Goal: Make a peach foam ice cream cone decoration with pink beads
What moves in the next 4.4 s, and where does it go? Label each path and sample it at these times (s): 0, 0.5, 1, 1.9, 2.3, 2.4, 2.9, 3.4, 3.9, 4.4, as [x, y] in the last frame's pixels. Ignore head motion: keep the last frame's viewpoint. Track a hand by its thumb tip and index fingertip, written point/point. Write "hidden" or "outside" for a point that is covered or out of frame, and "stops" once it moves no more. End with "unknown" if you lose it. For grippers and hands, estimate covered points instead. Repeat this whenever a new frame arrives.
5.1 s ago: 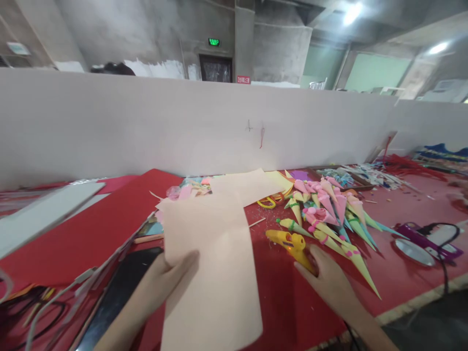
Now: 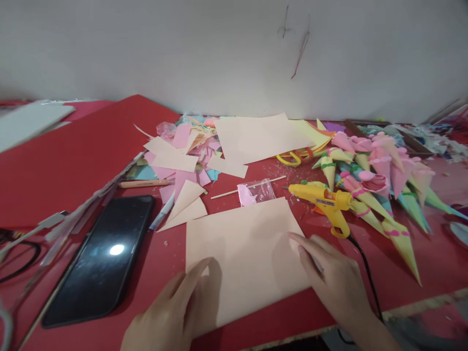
left hand: [189, 287]/[203, 267] [190, 287]/[206, 266] [179, 298]/[206, 264] [176, 297]/[205, 257] [199, 283]/[199, 254] [208, 284]/[201, 253] [222, 293]/[244, 258] outside/[267, 289] outside/[247, 317] outside/[238, 320]
right hand: [302, 248]/[289, 236] [305, 245]/[288, 235] [305, 241]/[285, 231] [305, 241]/[284, 226] [303, 242]/[285, 226] [303, 243]/[285, 227] [305, 243]/[285, 227] [305, 246]/[286, 227] [309, 245]/[287, 229] [274, 286]/[260, 270]

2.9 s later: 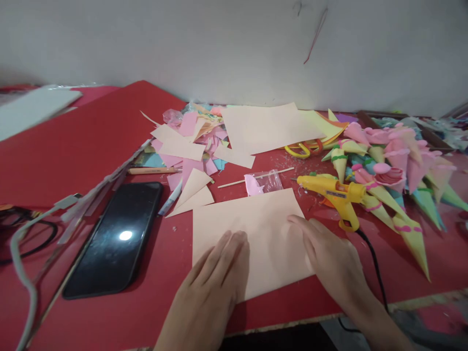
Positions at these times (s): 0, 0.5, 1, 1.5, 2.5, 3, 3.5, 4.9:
peach foam sheet: [252, 248] [252, 247] [252, 247] [253, 247] [253, 246] [252, 248] [251, 247] [284, 257]
left hand: [228, 276]/[250, 245] [259, 341]/[272, 275] outside/[252, 300] outside/[243, 301] unknown
right hand: [310, 233]/[290, 218] [310, 237]/[291, 218] [315, 236]/[293, 219] [279, 273]/[266, 257] [324, 296]/[302, 282] [344, 286]/[327, 276] [293, 276]/[284, 262] [370, 225]/[336, 230]

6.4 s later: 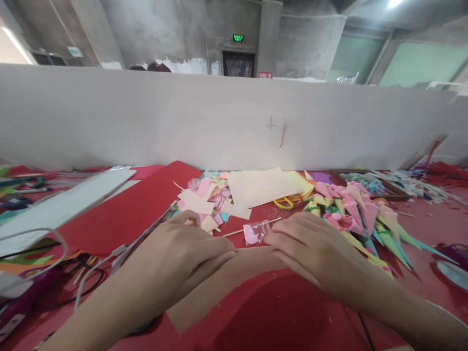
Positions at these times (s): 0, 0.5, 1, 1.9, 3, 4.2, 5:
peach foam sheet: [238, 273] [249, 298] [266, 268] [252, 238] [255, 242] [276, 219] [275, 258]
peach foam sheet piece: hidden hidden hidden hidden hidden [226, 227] [203, 274]
left hand: [227, 243]/[220, 257] [248, 250]/[240, 258] [179, 218]/[189, 219] [271, 260]/[254, 256] [246, 241]/[249, 245] [215, 173]/[207, 195] [217, 181]/[194, 204]
right hand: [278, 249]/[271, 247] [257, 254]/[273, 276] [299, 229]/[317, 253] [242, 275]/[254, 243] [265, 238]/[261, 236] [298, 200]/[282, 202] [293, 205]/[304, 224]

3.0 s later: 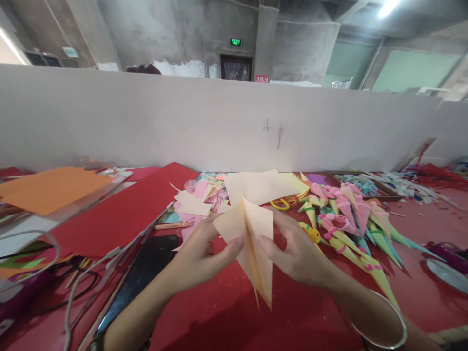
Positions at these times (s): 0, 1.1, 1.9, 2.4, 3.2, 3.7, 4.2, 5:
peach foam sheet: [250, 242] [270, 218] [269, 257] [271, 259] [261, 250] [268, 243] [272, 243] [280, 238]
peach foam sheet piece: hidden [221, 227] [198, 273] [200, 266] [191, 267] [188, 266] [188, 272] hidden
left hand: [241, 241]/[244, 244] [211, 174]/[203, 196] [213, 182]/[190, 204] [213, 182]/[194, 202] [213, 190]/[193, 208] [202, 197]/[196, 209] [178, 215]/[169, 228] unknown
right hand: [260, 238]/[256, 236] [291, 200]/[276, 202] [287, 206]/[298, 224] [290, 208]/[297, 226] [284, 217]/[285, 231] [294, 216]/[299, 233] [298, 218]/[295, 233] [295, 235]/[289, 231]

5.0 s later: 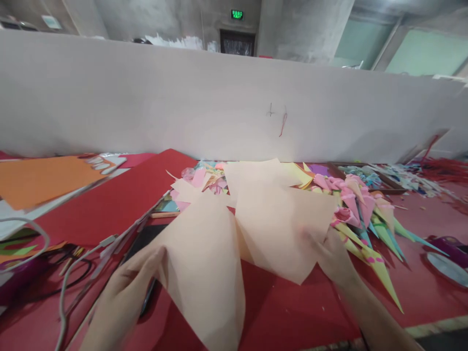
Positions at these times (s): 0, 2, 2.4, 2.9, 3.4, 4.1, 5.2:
peach foam sheet: [282, 230] [216, 334] [246, 304] [255, 234] [254, 264] [277, 251] [280, 247]
peach foam sheet piece: hidden hidden [192, 251] [199, 281] [173, 299] [190, 277] [204, 253]
right hand: [298, 228]/[291, 223] [224, 273]/[194, 242] [245, 220]/[246, 219] [294, 203]/[291, 211] [298, 235]/[296, 244] [304, 232]/[298, 237] [298, 218]/[304, 237]

